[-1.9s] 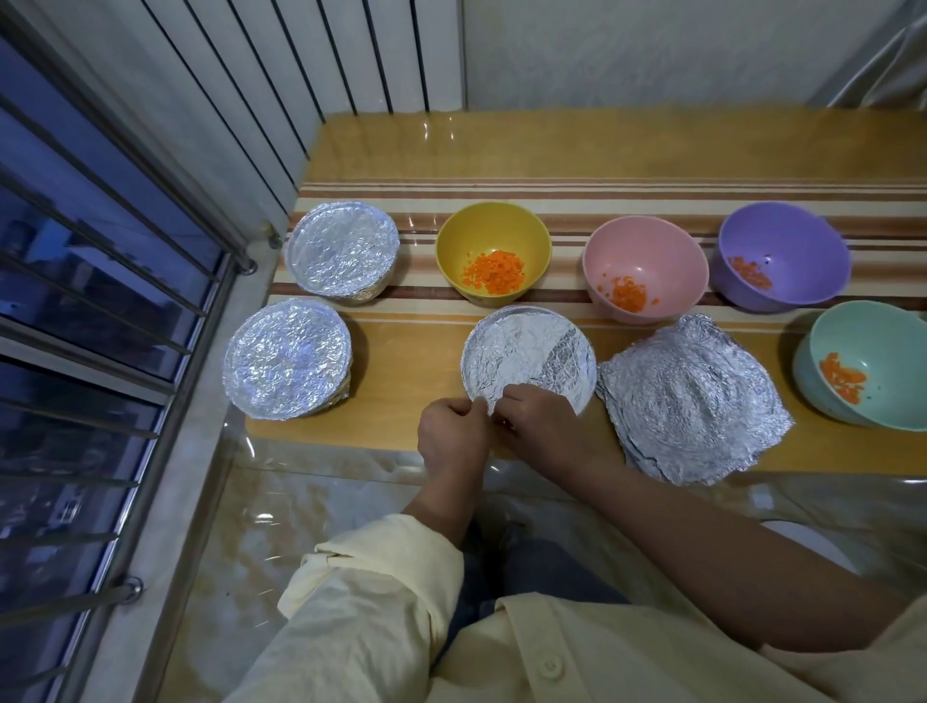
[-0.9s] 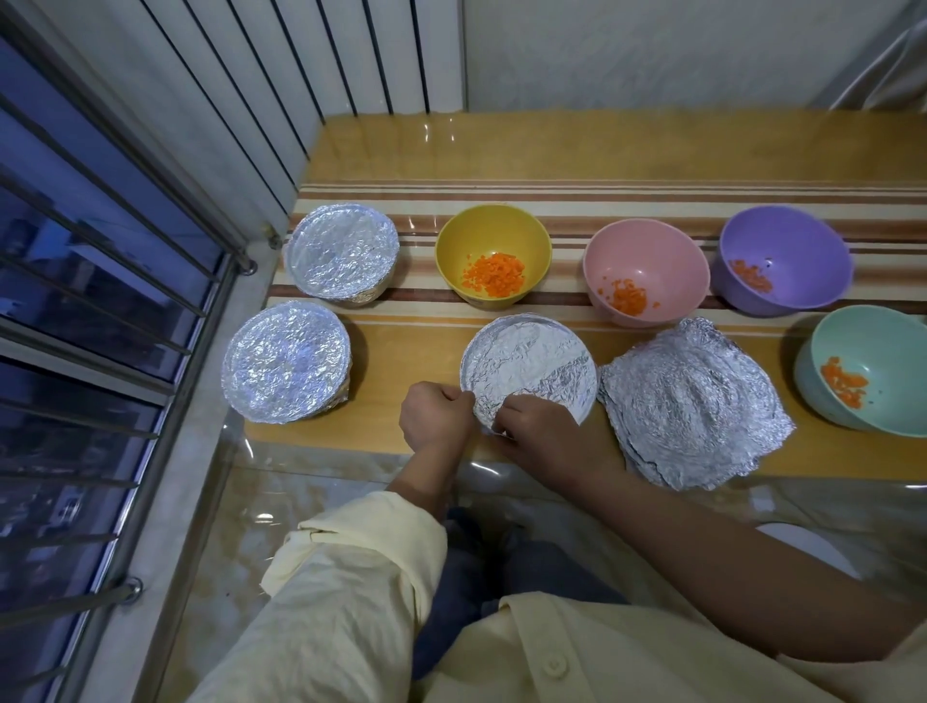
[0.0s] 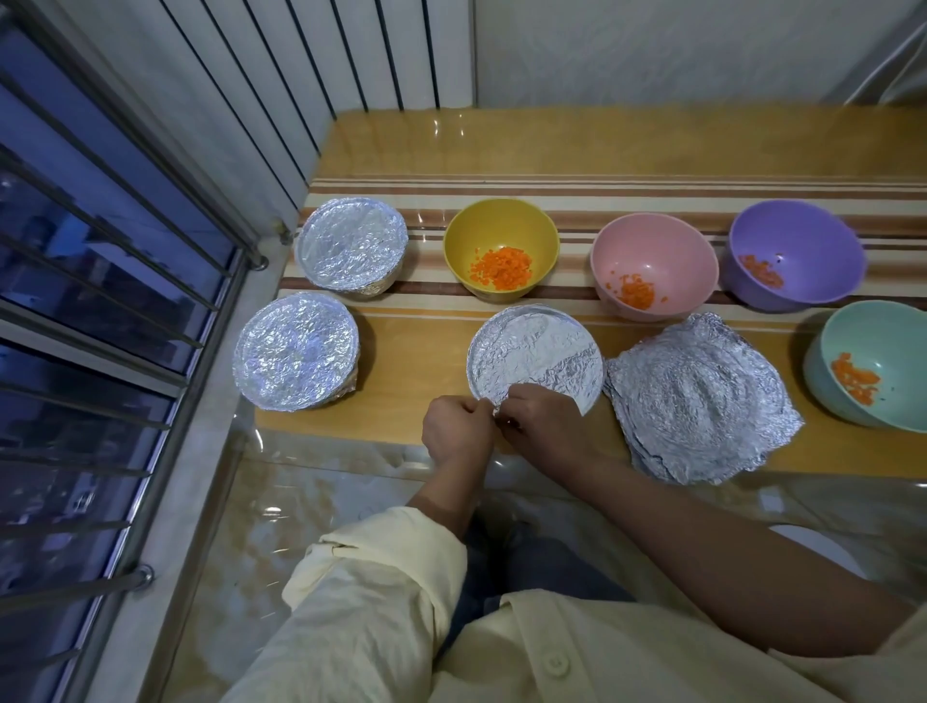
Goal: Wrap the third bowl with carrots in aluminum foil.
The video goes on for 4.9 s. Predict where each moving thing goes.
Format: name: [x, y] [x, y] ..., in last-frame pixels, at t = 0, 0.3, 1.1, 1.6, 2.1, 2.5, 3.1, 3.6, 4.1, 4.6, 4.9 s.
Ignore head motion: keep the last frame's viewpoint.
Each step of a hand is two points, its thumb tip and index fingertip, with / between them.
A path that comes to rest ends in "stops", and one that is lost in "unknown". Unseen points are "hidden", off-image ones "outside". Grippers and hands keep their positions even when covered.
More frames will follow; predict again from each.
left hand: [484, 403]/[489, 425] [485, 407]/[492, 429] [499, 382]/[491, 428] [482, 396]/[488, 423] [475, 393]/[478, 415] [482, 376]/[482, 391] [481, 390]/[485, 412] [499, 396]/[505, 425] [505, 401]/[513, 433] [497, 380]/[498, 420] [493, 402]/[499, 426]
right hand: [506, 427]/[507, 429] [505, 430]/[504, 429] [507, 424]/[511, 424] [514, 424]/[511, 423] [512, 426]/[508, 424] [509, 412]/[506, 419] [528, 430]/[530, 427] [521, 416]/[530, 421] [523, 417]/[527, 420] [534, 425]/[536, 423] [531, 421]/[536, 419]

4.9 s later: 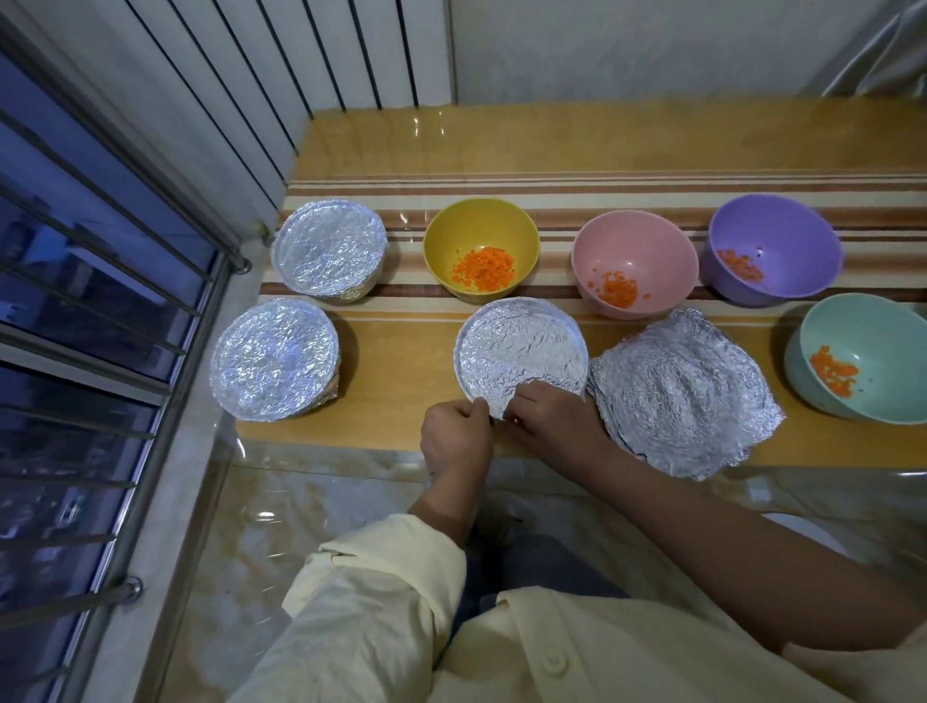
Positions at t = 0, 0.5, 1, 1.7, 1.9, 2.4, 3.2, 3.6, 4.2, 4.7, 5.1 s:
left hand: [476, 406]/[483, 430] [471, 393]/[475, 417] [499, 394]/[492, 427] [491, 398]/[494, 424] [480, 405]/[483, 423] [480, 390]/[480, 419] [486, 401]/[484, 422] [482, 414]/[482, 428] [482, 416]/[483, 435] [471, 408]/[481, 429] [470, 401]/[479, 429]
right hand: [514, 423]/[519, 422] [512, 423]/[516, 422] [509, 420]/[513, 418] [505, 416]/[509, 416] [503, 422]/[501, 417] [507, 428]/[510, 426] [504, 425]/[505, 426] [497, 425]/[503, 423] [501, 432]/[509, 431] [493, 431]/[502, 423] [503, 433]/[512, 431]

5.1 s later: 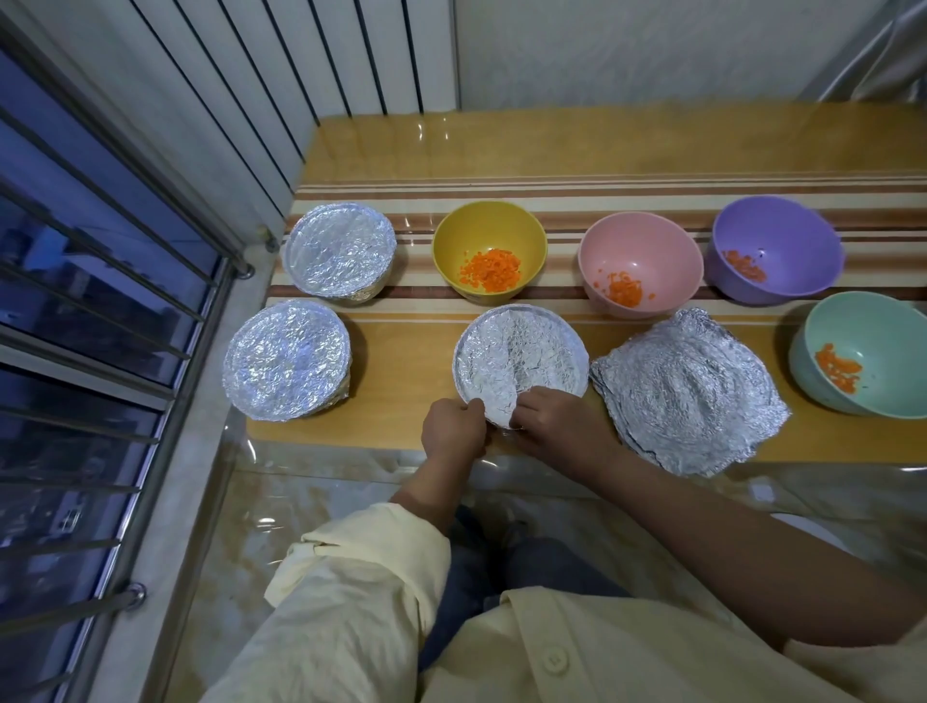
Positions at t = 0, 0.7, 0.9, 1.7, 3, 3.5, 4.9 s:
left hand: [481, 399]/[490, 426] [492, 413]/[499, 429] [485, 408]/[490, 430] [497, 402]/[505, 437] [460, 391]/[469, 405] [472, 395]/[481, 419] [497, 414]/[506, 433]

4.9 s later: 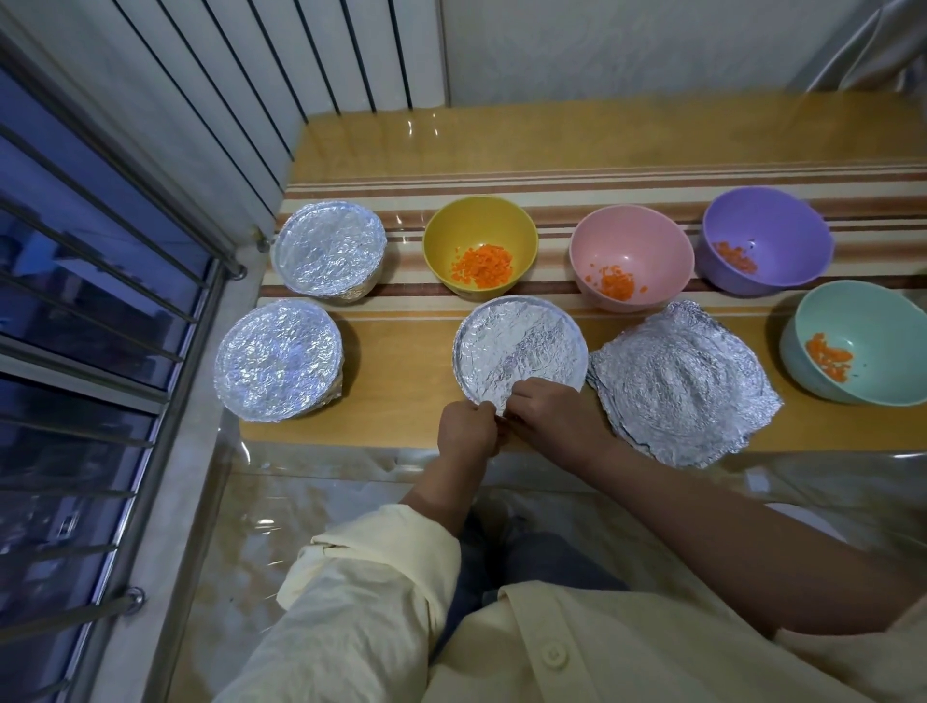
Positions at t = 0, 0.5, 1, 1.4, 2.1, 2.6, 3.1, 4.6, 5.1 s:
foil-covered bowl: [520, 357] [516, 359] [494, 381] [496, 381] [499, 389] [502, 391] [502, 392] [479, 382] [467, 380]
left hand: [491, 410]/[500, 429] [480, 399]/[486, 430] [441, 370]/[431, 386] [439, 352]/[455, 341] [448, 346]/[464, 337] [448, 346]/[465, 335] [452, 345]/[467, 335] [416, 351]/[435, 364] [392, 364]/[401, 368]
right hand: [512, 422]/[523, 423] [495, 416]/[507, 418] [540, 335]/[540, 321] [538, 331]/[528, 354] [501, 324]/[487, 317] [495, 318]/[481, 306] [488, 324]/[472, 312] [520, 330]/[503, 330] [527, 340]/[517, 340]

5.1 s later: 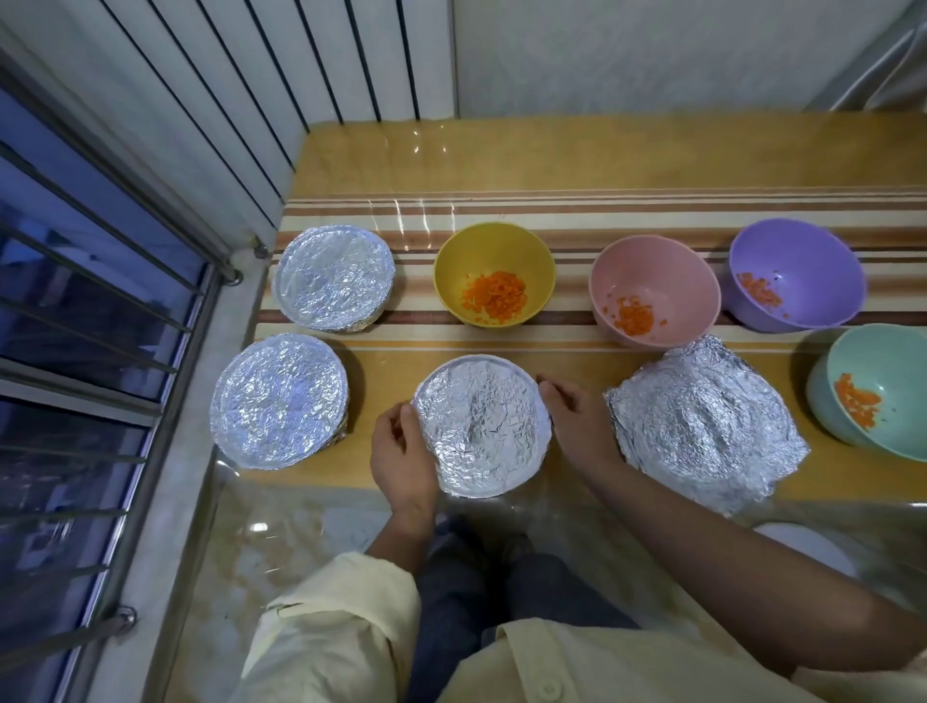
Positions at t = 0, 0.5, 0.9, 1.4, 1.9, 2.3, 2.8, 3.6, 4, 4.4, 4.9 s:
foil-covered bowl: [481, 425] [481, 425] [481, 423] [480, 424] [475, 415] [475, 413] [471, 415] [420, 415] [408, 411] [400, 401] [394, 402]
foil-covered bowl: [280, 400] [280, 400] [280, 400] [280, 400] [280, 400] [280, 400] [280, 400] [279, 401] [266, 394] [253, 387] [253, 388]
left hand: [402, 408]/[410, 410] [408, 410]/[426, 403] [416, 396]/[433, 406] [410, 403]/[425, 417] [406, 418]/[430, 420] [410, 419]/[434, 416] [401, 419]/[422, 432] [308, 441]/[326, 445] [290, 446]/[285, 434] [281, 429]/[292, 429] [345, 428]/[357, 429]
right hand: [545, 384]/[534, 381] [554, 411]/[538, 401] [536, 393]/[523, 388] [533, 392]/[524, 378] [544, 390]/[543, 387] [538, 416]/[535, 409] [530, 410]/[527, 412] [475, 423]/[472, 408] [457, 416]/[455, 399] [443, 393]/[454, 379] [473, 349]/[484, 332]

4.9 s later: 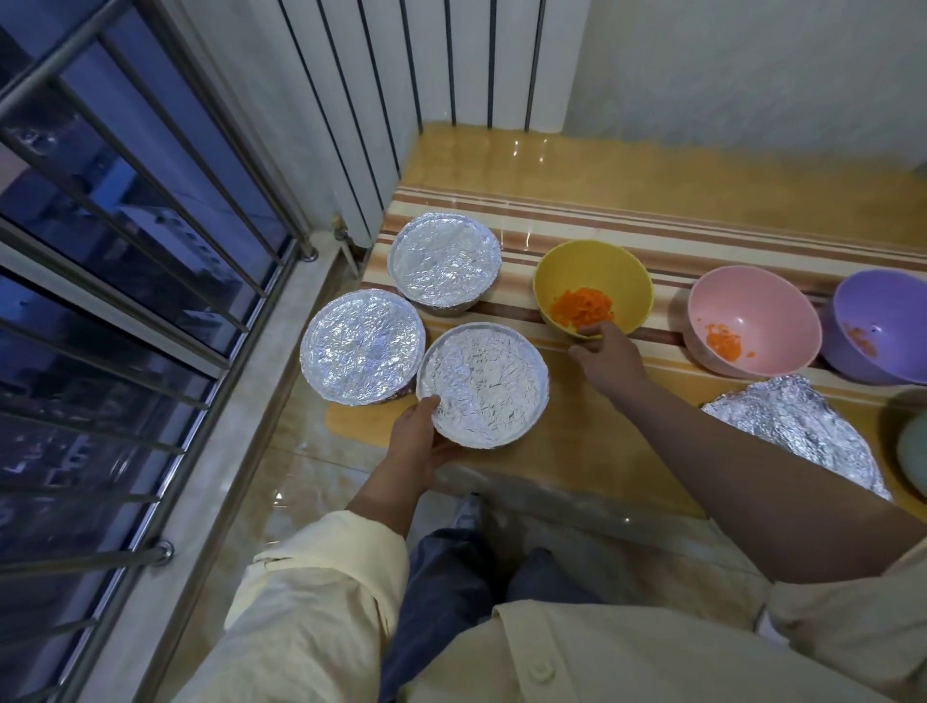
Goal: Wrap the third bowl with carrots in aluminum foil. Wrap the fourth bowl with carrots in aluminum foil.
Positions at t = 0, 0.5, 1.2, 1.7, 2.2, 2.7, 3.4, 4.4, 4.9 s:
yellow bowl with carrots: [592, 290] [608, 334] [658, 437] [654, 443] [651, 446] [651, 449] [648, 448] [645, 436] [646, 429]
pink bowl with carrots: [752, 320] [752, 320] [752, 320] [752, 320] [752, 322] [652, 321] [614, 288] stops
left hand: [440, 398]/[446, 403] [414, 420]/[410, 419] [611, 460]/[620, 479] [603, 439]/[570, 421] [618, 385]/[609, 382] [623, 332]/[611, 346] [577, 314]/[585, 323] [591, 393]/[581, 401] [587, 411]/[580, 424]
right hand: [568, 346]/[579, 333] [602, 381]/[622, 388] [703, 481]/[706, 495] [728, 453]/[727, 450] [757, 362]/[759, 355] [709, 339]/[692, 347] [670, 405]/[672, 386] [705, 490]/[737, 431] [721, 507]/[744, 453]

